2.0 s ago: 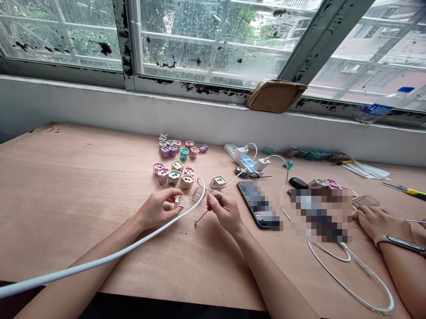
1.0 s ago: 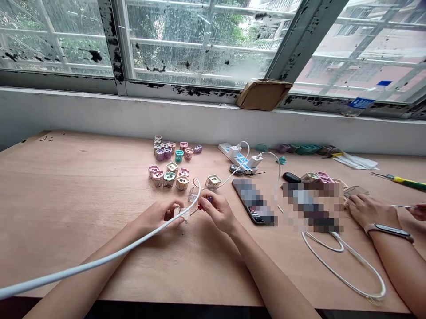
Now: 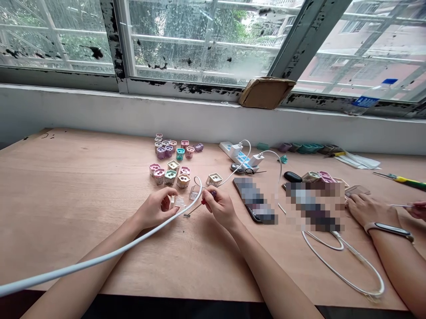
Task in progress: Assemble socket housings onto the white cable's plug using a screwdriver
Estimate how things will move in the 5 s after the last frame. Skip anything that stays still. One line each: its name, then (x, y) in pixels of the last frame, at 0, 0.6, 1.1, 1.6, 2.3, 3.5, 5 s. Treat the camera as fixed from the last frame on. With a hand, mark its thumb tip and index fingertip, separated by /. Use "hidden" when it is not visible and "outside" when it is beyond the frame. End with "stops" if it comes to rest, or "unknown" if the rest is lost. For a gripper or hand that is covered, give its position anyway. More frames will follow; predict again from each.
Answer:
purple and red handled screwdriver: (205, 200) (210, 197) (208, 197) (212, 196) (198, 213) (212, 193) (211, 194)
left hand: (177, 207)/(177, 198) (178, 214)/(181, 204) (179, 211)/(185, 202) (178, 208)/(184, 206) (176, 206)/(179, 205) (179, 207)/(181, 206) (180, 206)/(186, 203)
right hand: (203, 190)/(203, 200) (215, 183)/(212, 195) (213, 184)/(209, 195) (217, 183)/(212, 193) (194, 199)/(197, 212) (216, 182)/(211, 192) (214, 183)/(211, 193)

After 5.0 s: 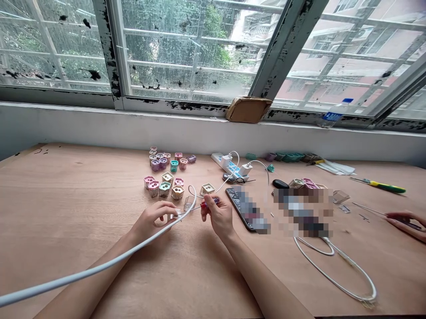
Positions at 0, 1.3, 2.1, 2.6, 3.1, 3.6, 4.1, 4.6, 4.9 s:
purple and red handled screwdriver: (204, 205) (200, 207) (203, 204) (202, 205) (202, 203) (206, 203) (199, 201) (195, 206) (190, 218)
small clear socket housing with metal contacts: (176, 214) (173, 211) (169, 204) (177, 219) (177, 219) (177, 216) (166, 213) (163, 206) (163, 204)
left hand: (174, 219)/(179, 216) (171, 215)/(175, 213) (166, 210)/(170, 209) (174, 224)/(181, 221) (174, 223)/(180, 222) (175, 223)/(179, 221) (166, 219)/(168, 220) (162, 211)/(166, 211) (160, 207)/(164, 199)
right hand: (205, 194)/(203, 204) (193, 201)/(195, 208) (205, 190)/(204, 202) (204, 190)/(203, 202) (204, 190)/(204, 203) (210, 189)/(208, 200) (202, 194)/(201, 200) (192, 206)/(191, 206) (189, 216)/(184, 218)

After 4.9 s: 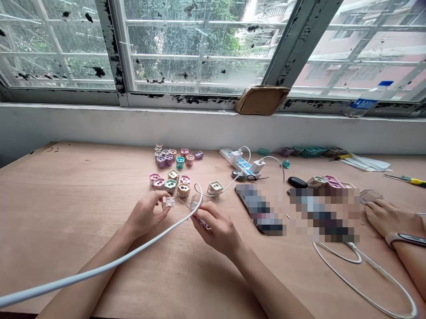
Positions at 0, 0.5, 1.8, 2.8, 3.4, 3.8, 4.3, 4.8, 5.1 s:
purple and red handled screwdriver: (196, 218) (190, 221) (199, 224) (211, 209) (203, 211) (211, 201) (207, 201) (204, 201) (198, 202)
small clear socket housing with metal contacts: (168, 202) (171, 205) (173, 206) (175, 208) (175, 210) (177, 212) (177, 212) (175, 209) (171, 204)
left hand: (166, 206)/(169, 197) (170, 207)/(174, 200) (171, 209)/(176, 206) (173, 210)/(176, 209) (173, 213)/(176, 211) (175, 214)/(177, 212) (176, 216)/(178, 215) (174, 213)/(175, 211) (171, 208)/(172, 204)
right hand: (195, 215)/(190, 218) (190, 223)/(182, 226) (198, 221)/(192, 222) (210, 202)/(208, 209) (198, 205)/(199, 212) (211, 194)/(213, 199) (208, 194)/(209, 200) (203, 200)/(204, 199) (198, 203)/(199, 202)

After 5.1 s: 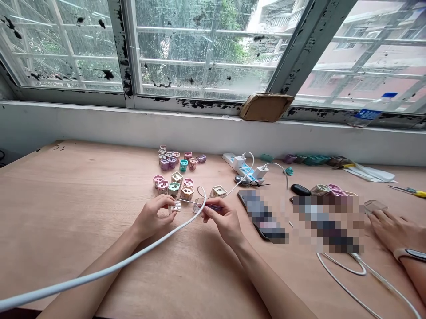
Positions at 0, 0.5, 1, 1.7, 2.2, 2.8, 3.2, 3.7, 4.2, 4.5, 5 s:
right hand: (202, 206)/(203, 205) (196, 210)/(198, 209) (197, 210)/(200, 210) (199, 210)/(203, 210) (200, 209)/(204, 210) (201, 212)/(205, 214) (202, 209)/(204, 211) (201, 207)/(198, 203) (201, 207)/(198, 205) stops

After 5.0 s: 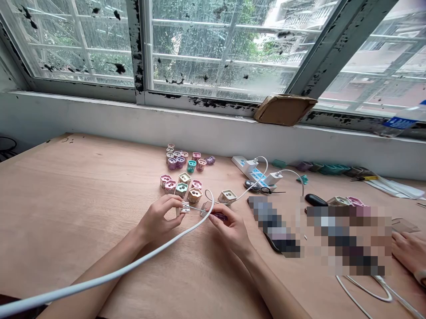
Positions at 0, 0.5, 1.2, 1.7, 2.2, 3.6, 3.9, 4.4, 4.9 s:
purple and red handled screwdriver: (210, 213) (210, 213) (211, 213) (211, 212) (221, 209) (221, 212) (219, 212) (219, 214) (220, 218)
small clear socket housing with metal contacts: (184, 208) (185, 209) (186, 210) (187, 212) (185, 208) (189, 223) (187, 224) (188, 225) (190, 231)
left hand: (182, 213)/(184, 210) (182, 214)/(184, 212) (182, 215)/(185, 212) (184, 214)/(192, 210) (182, 210)/(190, 206) (188, 227)/(191, 225) (187, 227)/(191, 225) (187, 229)/(191, 228) (186, 233)/(189, 235)
right hand: (209, 214)/(205, 212) (209, 214)/(207, 212) (212, 214)/(207, 212) (212, 213)/(208, 213) (220, 208)/(221, 209) (225, 210)/(219, 210) (222, 210)/(218, 211) (220, 211)/(216, 212) (214, 217)/(216, 218)

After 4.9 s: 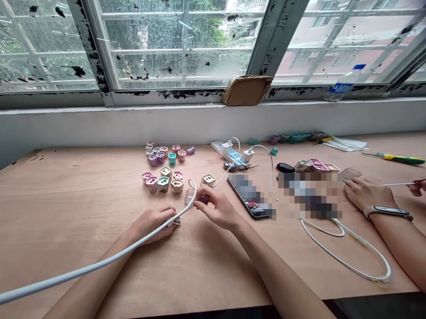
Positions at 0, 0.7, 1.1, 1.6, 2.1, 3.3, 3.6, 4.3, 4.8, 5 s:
purple and red handled screwdriver: (198, 202) (197, 204) (197, 205) (196, 207) (196, 208) (198, 207) (197, 206) (193, 216) (193, 218) (197, 218)
right hand: (193, 202)/(195, 203) (194, 206)/(198, 210) (195, 206)/(198, 209) (194, 207)/(198, 210) (194, 209)/(193, 209) (195, 207)/(199, 211) (194, 206)/(199, 211) (193, 217)/(195, 220) (186, 217)/(195, 219) (187, 214)/(195, 218)

